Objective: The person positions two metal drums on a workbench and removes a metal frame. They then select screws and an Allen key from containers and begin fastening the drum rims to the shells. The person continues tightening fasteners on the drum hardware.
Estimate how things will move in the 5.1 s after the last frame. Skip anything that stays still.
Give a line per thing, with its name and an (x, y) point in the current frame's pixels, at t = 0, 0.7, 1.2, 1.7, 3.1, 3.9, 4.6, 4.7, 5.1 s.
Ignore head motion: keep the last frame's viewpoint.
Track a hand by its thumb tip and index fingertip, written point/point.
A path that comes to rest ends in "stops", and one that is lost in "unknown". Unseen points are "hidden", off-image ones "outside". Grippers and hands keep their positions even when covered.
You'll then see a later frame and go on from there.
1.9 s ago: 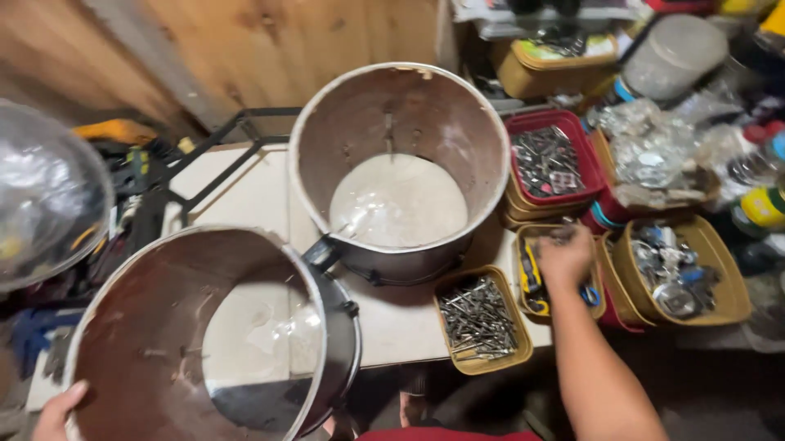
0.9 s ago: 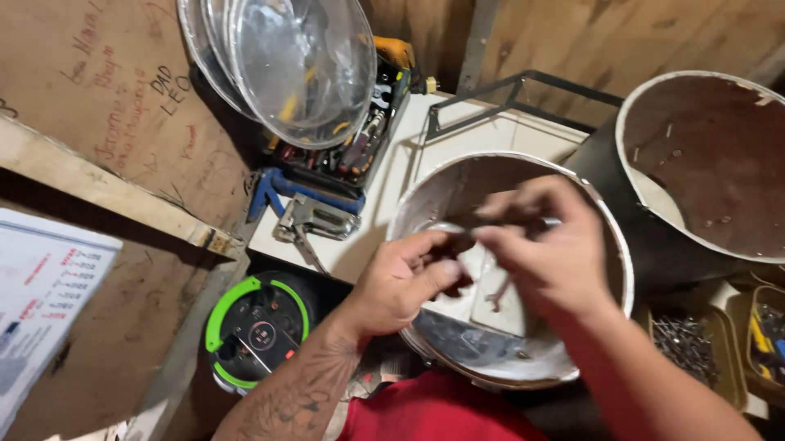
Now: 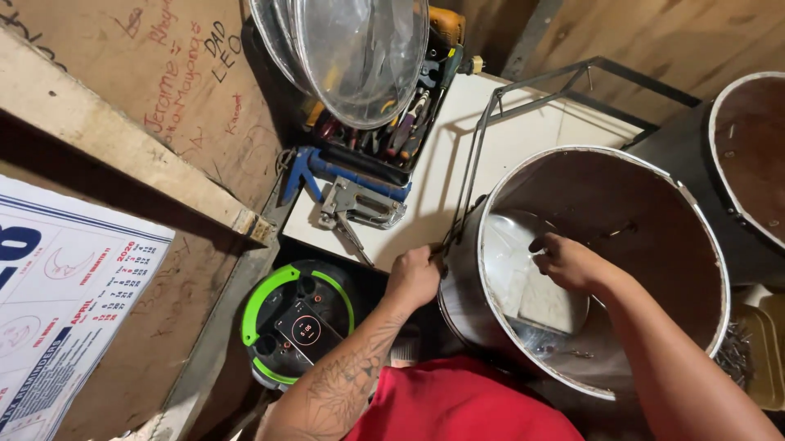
slim steel wrench: (537, 251) (535, 255) (527, 253) (508, 250) (532, 257) (515, 259) (508, 256) (510, 249) (517, 231)
small dark open-end wrench: (437, 250) (437, 253) (414, 228) (426, 255) (444, 249) (449, 247) stops
left hand: (440, 256)/(438, 257) (438, 259)/(436, 253) (419, 237)/(422, 243) (422, 272)/(423, 259) (439, 252)/(444, 258) (441, 250)/(446, 259) (450, 241)/(457, 238) (449, 243)/(451, 237) (452, 244)/(460, 232)
right hand: (535, 257)/(541, 254) (525, 269)/(526, 254) (528, 265)/(532, 276) (507, 260)/(501, 252) (517, 247)/(519, 236) (514, 249)/(514, 238) (511, 245)/(507, 238) (517, 232)/(513, 226) (542, 220)/(535, 215)

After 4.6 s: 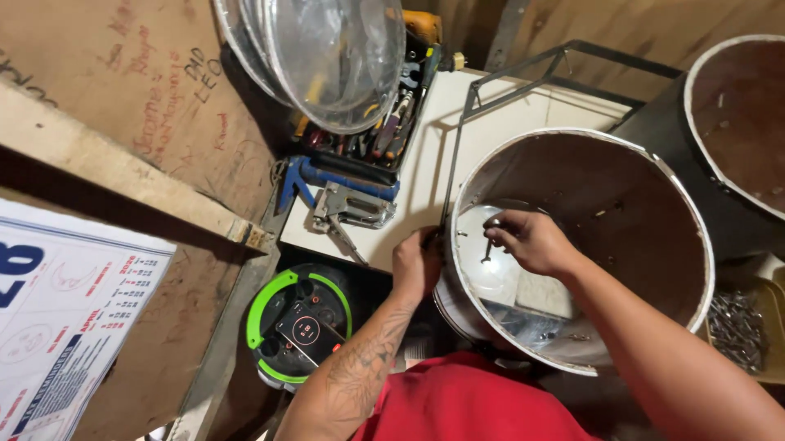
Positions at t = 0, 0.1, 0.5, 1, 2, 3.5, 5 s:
slim steel wrench: (489, 244) (490, 236) (494, 218) (480, 226) (471, 229) (471, 259) (465, 255)
right hand: (491, 232)/(488, 226) (494, 219)/(491, 214) (517, 205)/(510, 201) (494, 229)/(491, 223) (482, 237)/(476, 230) (480, 287)/(480, 269) (462, 289)/(476, 305)

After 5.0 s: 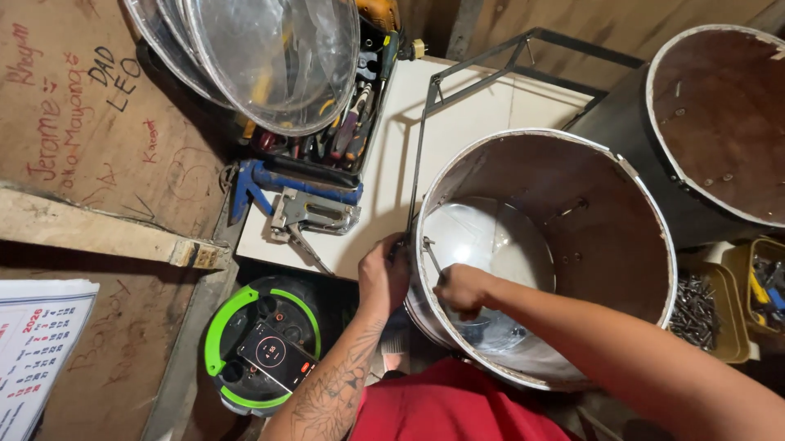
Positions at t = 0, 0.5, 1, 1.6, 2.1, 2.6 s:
slim steel wrench: (435, 262) (455, 264) (446, 247) (432, 242) stops
right hand: (434, 298)/(449, 313) (472, 280)/(481, 280) (474, 246)/(468, 246) (452, 242)/(455, 248) stops

